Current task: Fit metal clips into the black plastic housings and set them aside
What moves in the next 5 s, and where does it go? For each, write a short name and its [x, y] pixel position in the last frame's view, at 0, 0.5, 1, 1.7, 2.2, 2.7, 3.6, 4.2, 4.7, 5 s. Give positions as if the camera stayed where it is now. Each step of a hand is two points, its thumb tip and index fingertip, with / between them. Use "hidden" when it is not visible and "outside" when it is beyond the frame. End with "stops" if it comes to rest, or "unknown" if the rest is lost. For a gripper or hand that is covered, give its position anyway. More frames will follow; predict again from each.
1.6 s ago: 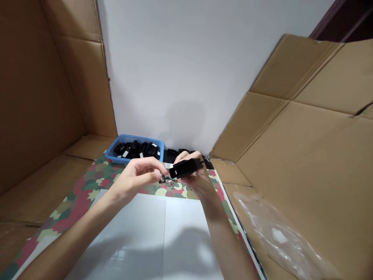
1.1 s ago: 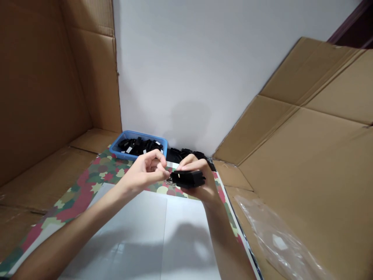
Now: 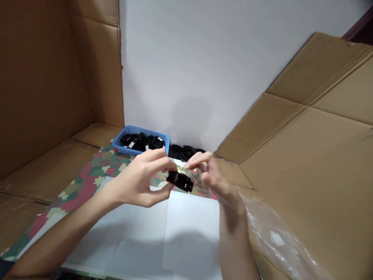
black plastic housing: [180, 181] [181, 186] [183, 183] [188, 182] [200, 166] [205, 166] [179, 212] [186, 238] stops
small white sticker: hidden hidden hidden hidden hidden hidden outside [181, 241] [181, 240] [182, 238]
left hand: [168, 180]/[177, 176] [169, 183]/[183, 182] [173, 184]/[180, 178] [177, 183]/[175, 182] [169, 155]/[166, 152] [167, 268]/[170, 260] outside [179, 239]/[176, 247] [181, 236]/[177, 244] [179, 235]/[174, 242]
right hand: [204, 173]/[194, 166] [175, 185]/[179, 177] [178, 182]/[182, 179] [185, 182]/[182, 179] [194, 159]/[194, 156] [199, 159]/[197, 160] [176, 204]/[174, 202] [192, 227]/[180, 216] [190, 227]/[179, 216] [189, 226]/[178, 218]

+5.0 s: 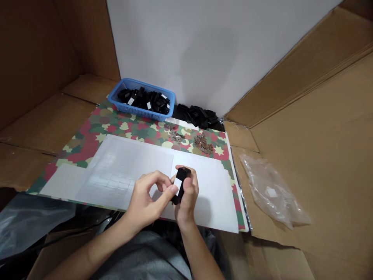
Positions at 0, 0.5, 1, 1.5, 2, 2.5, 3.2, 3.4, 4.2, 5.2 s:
black plastic housing: [181, 185] [173, 179] [154, 101] stops
black plastic housing: hidden hidden hidden [198, 120] [151, 164] [140, 168] [145, 174] [156, 180] [148, 187] [137, 199]
copper metal clip: hidden hidden hidden hidden hidden hidden [199, 149] [197, 160] [183, 187] [158, 210]
small white sticker: [178, 186] [170, 179] hidden hidden hidden hidden hidden hidden hidden hidden
left hand: [175, 183]/[170, 189] [168, 190]/[165, 176] [144, 190]/[145, 175] [140, 178]/[142, 168] [144, 157]/[151, 153] [141, 159]/[146, 162] [148, 166]/[153, 167] [161, 183]/[162, 173] [140, 186]/[146, 180] [130, 207]/[140, 188]
right hand: [185, 177]/[175, 170] [178, 163]/[167, 165] [185, 97]/[186, 103] [192, 109]/[193, 118] [176, 152]/[176, 163] [201, 143]/[200, 145] [203, 150]/[204, 148] [199, 159]/[202, 157] [187, 185]/[186, 187] [172, 211]/[158, 217]

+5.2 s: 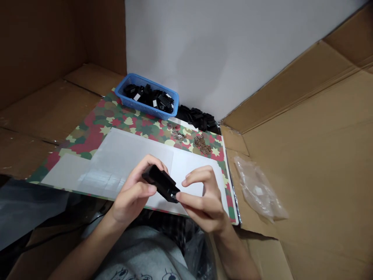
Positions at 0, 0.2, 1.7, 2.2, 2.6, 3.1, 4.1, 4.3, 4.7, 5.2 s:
black plastic housing: [161, 184] [161, 184] [170, 191] [168, 192] [165, 188] [165, 188] [180, 181] [194, 182] [219, 182] [215, 171]
copper metal clip: [174, 196] [174, 195] [183, 193] [182, 194] [180, 189] [180, 186] [190, 169] [203, 169] [231, 171] [232, 180]
silver metal clip: hidden hidden hidden hidden hidden hidden hidden hidden [174, 132] [178, 141]
left hand: [156, 190]/[162, 174] [157, 191]/[161, 174] [182, 193]/[182, 198] [182, 196]/[179, 200] [179, 189]/[175, 193] [175, 187]/[173, 190] [192, 173]/[192, 177] [191, 161]/[197, 159] [178, 133]/[175, 131] [181, 139]/[174, 143]
right hand: [186, 198]/[177, 201] [190, 191]/[184, 185] [184, 196]/[183, 193] [182, 198]/[180, 194] [180, 191]/[179, 187] [179, 193]/[182, 189] [184, 184]/[179, 175] [201, 179]/[194, 173] [222, 180]/[219, 175] [219, 173]/[218, 169]

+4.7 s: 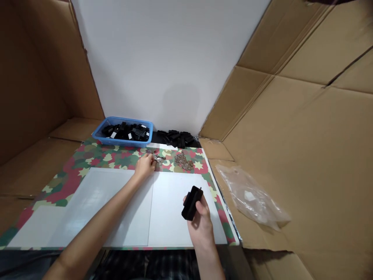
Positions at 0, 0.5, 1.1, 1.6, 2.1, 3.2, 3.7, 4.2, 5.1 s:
black plastic housing: [192, 203] [185, 192] [166, 209] [166, 214] [166, 206] [155, 212] [155, 211] [168, 183] [175, 178]
copper metal clip: [201, 188] [196, 198] [186, 218] [188, 217] [186, 205] hidden hidden hidden hidden
silver metal clip: [154, 159] [150, 169] [151, 199] [153, 210] [153, 207] [149, 212] hidden hidden hidden
left hand: [158, 159]/[156, 158] [151, 167]/[148, 172] [154, 199]/[150, 201] [153, 209]/[159, 206] [155, 214]/[153, 204] [150, 217]/[149, 211] [149, 216]/[147, 215] [151, 182]/[151, 179] [152, 178]/[153, 177]
right hand: [193, 200]/[194, 195] [188, 193]/[191, 189] [167, 216]/[172, 202] [167, 219]/[175, 207] [184, 213]/[179, 201] [159, 214]/[155, 214] [160, 211]/[155, 212] [165, 184]/[167, 182] [166, 174]/[169, 173]

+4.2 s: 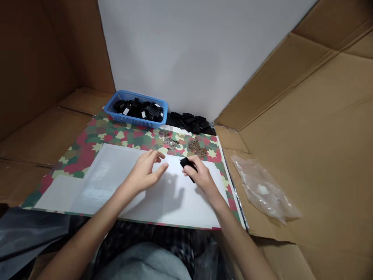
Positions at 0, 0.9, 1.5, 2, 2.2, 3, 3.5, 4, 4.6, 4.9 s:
left hand: [167, 164]/[165, 161] [164, 159]/[165, 158] [162, 158]/[163, 159] [162, 160]/[165, 159] [164, 161]/[166, 160] [162, 160]/[164, 160] [163, 158]/[163, 160] [159, 153]/[162, 154] [166, 163]/[167, 157] [167, 164]/[166, 160]
right hand: [182, 167]/[182, 165] [180, 157]/[181, 156] [168, 157]/[170, 161] [167, 159]/[172, 162] [165, 158]/[173, 162] [168, 159]/[172, 161] [168, 159]/[171, 163] [169, 157]/[174, 161] [168, 153]/[173, 160] [173, 149]/[173, 161]

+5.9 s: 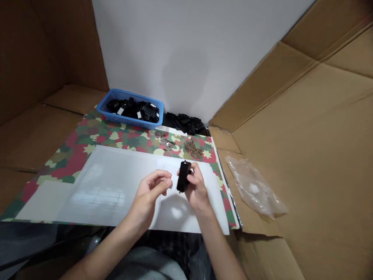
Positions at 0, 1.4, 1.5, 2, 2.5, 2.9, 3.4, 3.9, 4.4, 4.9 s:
black plastic housing: [184, 177] [168, 171] [164, 147] hidden hidden hidden hidden hidden hidden hidden
black plastic housing: hidden hidden hidden hidden [188, 130] [147, 169] [137, 183] [133, 189] [151, 199] [156, 197]
copper metal clip: hidden hidden hidden hidden hidden hidden hidden [192, 150] [184, 162] [181, 171]
small white sticker: [173, 181] [166, 172] [160, 148] hidden hidden hidden hidden hidden hidden hidden
left hand: [173, 181]/[170, 180] [167, 186]/[160, 168] [159, 186]/[151, 168] [139, 195]/[139, 179] [147, 184]/[149, 176] [155, 169]/[153, 174] [130, 176]/[156, 170] [143, 185]/[143, 188] [157, 189]/[160, 190] [160, 193]/[158, 192]
right hand: [188, 174]/[188, 171] [172, 165]/[171, 166] [164, 142]/[166, 146] [176, 112]/[178, 115] [185, 129]/[185, 132] [156, 179]/[157, 183] [192, 152]/[189, 152] [193, 148]/[194, 150] [186, 160]/[187, 160] [184, 172]/[185, 172]

